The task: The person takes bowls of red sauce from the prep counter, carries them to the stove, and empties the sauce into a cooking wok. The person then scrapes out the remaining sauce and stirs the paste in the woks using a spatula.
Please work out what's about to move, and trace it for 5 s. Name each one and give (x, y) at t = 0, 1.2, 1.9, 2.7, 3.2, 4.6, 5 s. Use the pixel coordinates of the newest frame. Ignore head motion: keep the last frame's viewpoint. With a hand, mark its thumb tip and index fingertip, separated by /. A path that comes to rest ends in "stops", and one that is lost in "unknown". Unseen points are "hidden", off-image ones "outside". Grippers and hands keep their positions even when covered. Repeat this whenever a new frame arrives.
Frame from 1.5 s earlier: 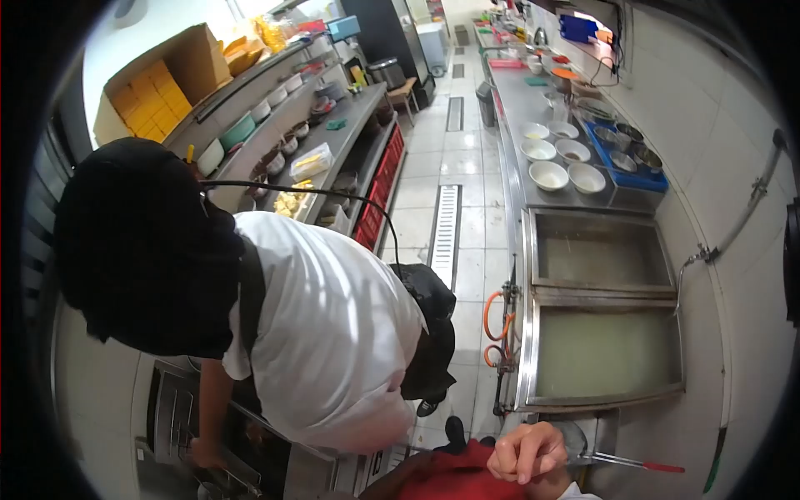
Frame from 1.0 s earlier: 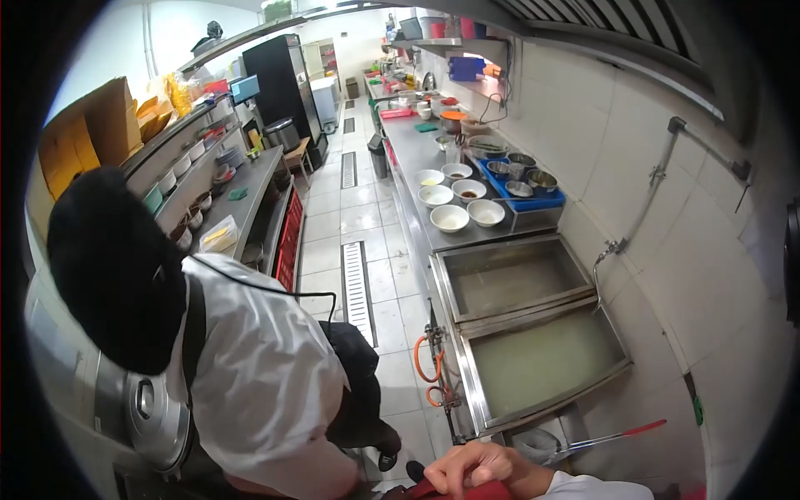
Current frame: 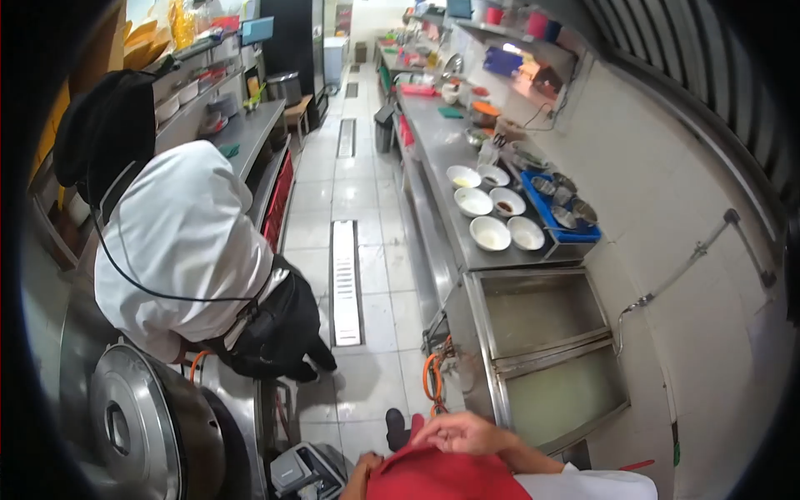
steel bowl of red sauce: hidden (139, 229) (139, 229) (149, 226) (153, 229) (152, 206) (166, 185)
larger steel bowl of red sauce: hidden (160, 183) (160, 183) (160, 183) (160, 183) (170, 172) (192, 153)
pair of metal spoons: hidden hidden hidden (157, 180) (157, 180) (160, 183) (175, 162)
left hand: (385, 454)/(380, 457) (382, 218)/(379, 226) (152, 205)/(152, 209) (153, 210)/(151, 212) (157, 211)/(155, 215) (163, 184)/(154, 194) (178, 163)/(169, 175)
right hand: (435, 443)/(415, 437) (381, 128)/(379, 134) (234, 119)/(231, 127) (208, 143)/(207, 149) (174, 159)/(173, 170) (179, 163)/(175, 166) (204, 145)/(200, 148)

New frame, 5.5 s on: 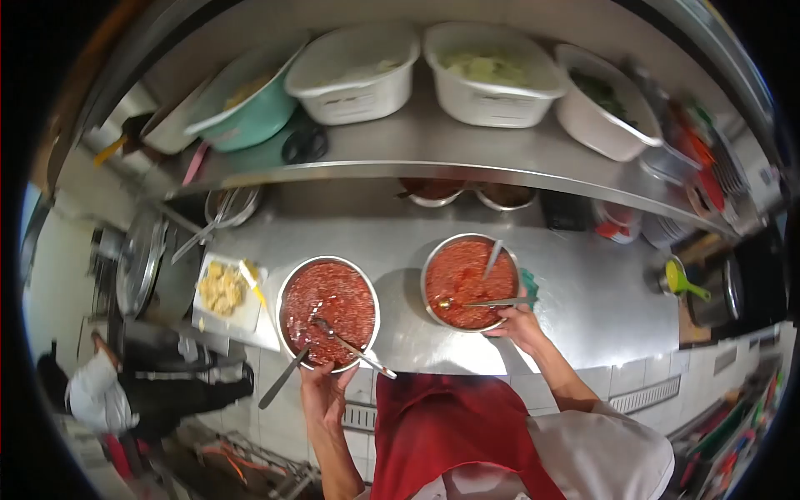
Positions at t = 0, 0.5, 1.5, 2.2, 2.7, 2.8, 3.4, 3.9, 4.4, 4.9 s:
steel bowl of red sauce: (329, 314) (279, 427) (151, 495) outside (117, 494) (112, 486) (84, 431) (73, 387) (65, 341) (65, 292)
larger steel bowl of red sauce: (471, 282) (449, 293) hidden hidden hidden hidden hidden hidden hidden hidden
pair of metal spoons: (325, 352) (296, 455) outside outside outside (120, 494) (89, 441) (76, 398) (62, 352) (58, 288)
left hand: (332, 362)/(315, 333) (308, 459)/(288, 438) outside outside outside (121, 496)/(125, 496) (89, 443)/(93, 445) (79, 398)/(79, 393) (68, 348)/(69, 344) (67, 298)/(69, 292)
right hand: (503, 312)/(512, 282) (435, 353)/(445, 331) (138, 469)/(148, 477) (99, 469)/(109, 477) unknown

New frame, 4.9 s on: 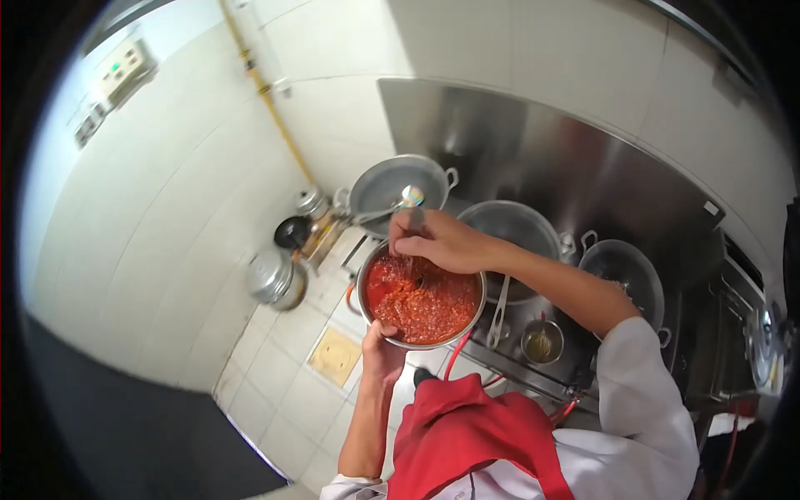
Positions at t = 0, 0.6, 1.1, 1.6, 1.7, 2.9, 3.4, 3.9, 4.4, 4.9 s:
steel bowl of red sauce: (421, 292) (486, 196) (507, 220) (524, 221) (531, 215) (521, 211) (514, 221) (517, 221) (516, 215) (521, 212)
pair of metal spoons: (414, 250) (506, 189) (521, 223) (533, 236) (526, 239) (516, 232) (505, 235) (508, 234) (517, 220) (519, 216)
left hand: (391, 324)/(399, 293) (468, 191)/(476, 176) (497, 210)/(518, 193) (509, 219)/(537, 202) (514, 214)/(541, 191) (507, 208)/(534, 193) (504, 208)/(532, 203) (506, 209)/(536, 208) (501, 201)/(526, 190) (500, 198)/(524, 182)
right hand: (403, 252)/(400, 255) (507, 186)/(505, 188) (519, 229)/(520, 221) (533, 253)/(533, 237) (526, 257)/(525, 240) (511, 254)/(513, 244) (501, 257)/(504, 251) (497, 256)/(500, 244) (509, 236)/(513, 228) (518, 239)/(518, 226)

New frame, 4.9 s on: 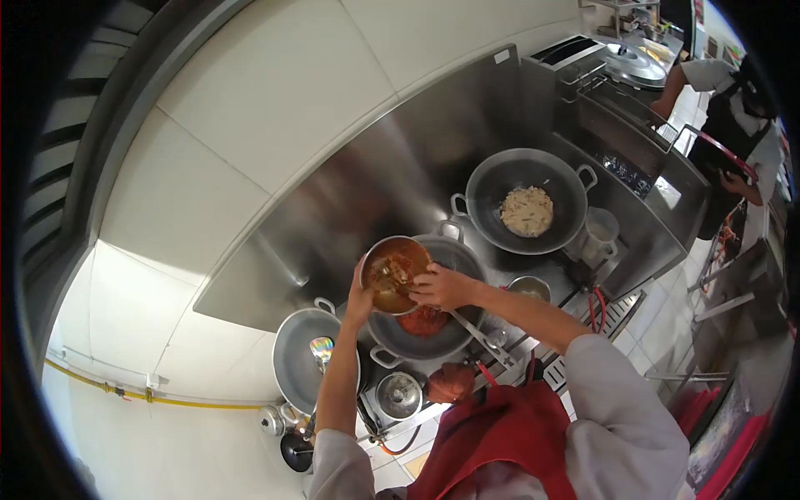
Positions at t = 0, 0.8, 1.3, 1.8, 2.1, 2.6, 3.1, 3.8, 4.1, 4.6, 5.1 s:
steel bowl of red sauce: (398, 275) (411, 269) (421, 266) (426, 266) (427, 266) (383, 325) (375, 467) (367, 456) (369, 454) (378, 444) (403, 443)
pair of metal spoons: (402, 285) (428, 282) (433, 280) (443, 276) (451, 279) (412, 300) (398, 473) (387, 468) (387, 466) (392, 456) (411, 458)
long steel spatula: (475, 334) (475, 334) (475, 334) (475, 334) (475, 334) (475, 334) (463, 325) (454, 336) (443, 316) (455, 309) (460, 334)
left hand: (372, 288)/(369, 254) (391, 286)/(403, 252) (401, 278)/(408, 242) (406, 276)/(418, 242) (405, 272)/(417, 241) (387, 352)/(377, 337) (384, 489)/(376, 479) (380, 476)/(378, 472) (380, 473)/(379, 471) (386, 463)/(385, 462) (398, 462)/(404, 451)
right hand: (425, 299)/(412, 292) (443, 296)/(433, 290) (451, 294)/(438, 288) (464, 285)/(451, 281) (467, 290)/(455, 283) (452, 303)/(461, 274) (479, 355)/(471, 334) (462, 368)/(453, 346) (444, 351)/(439, 329) (458, 340)/(451, 320) (542, 407)/(533, 408)

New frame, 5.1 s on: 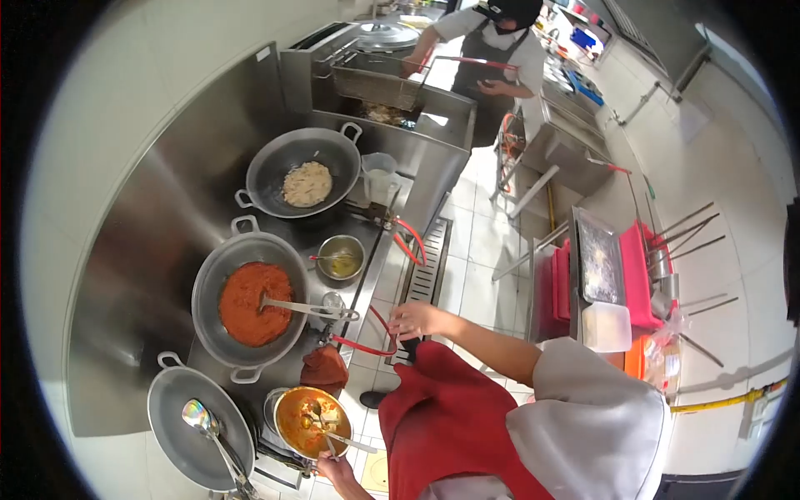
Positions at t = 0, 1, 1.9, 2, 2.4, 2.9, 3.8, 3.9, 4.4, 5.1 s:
steel bowl of red sauce: (312, 424) (380, 303) (337, 264) (338, 262) (335, 270) stops
pair of metal spoons: (332, 436) (394, 321) (345, 259) (345, 257) (337, 262) stops
small shiny cup: (332, 301) (332, 301) (332, 301) (332, 301) (332, 301) (331, 305) (371, 231) (370, 228) stops
left hand: (327, 448)/(324, 437) (386, 320)/(382, 316) (340, 268)/(338, 274) (343, 271)/(340, 279) (406, 368)/(401, 372) (375, 370)/(374, 372) (345, 282)/(348, 292) (347, 282)/(351, 297) (372, 377)/(378, 375) (250, 417)/(251, 420)
right hand: (398, 307)/(391, 314) (372, 215)/(374, 213) (405, 250)/(401, 252) (400, 240)/(395, 242) (423, 309)/(419, 304) (342, 298)/(331, 297) (374, 226)/(368, 204) (371, 222)/(366, 197) (335, 287)/(322, 262) (302, 315)/(284, 299)

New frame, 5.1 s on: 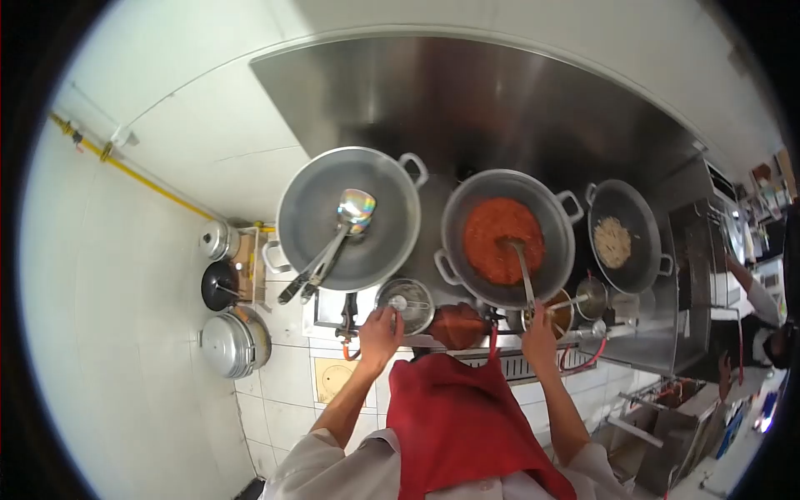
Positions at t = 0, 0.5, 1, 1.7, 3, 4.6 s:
steel spatula with dark handle: (328, 260) (340, 239) (409, 225) (647, 288) (646, 279) (666, 315)
left hand: (398, 313)/(393, 314) (340, 249)/(331, 246) (428, 274)/(422, 275) (355, 331)/(353, 332) (385, 377)/(382, 381) unknown
right hand: (528, 328)/(537, 304) (435, 339)/(435, 325) (412, 318)/(423, 283) (647, 311)/(651, 301) (638, 309)/(656, 290) unknown

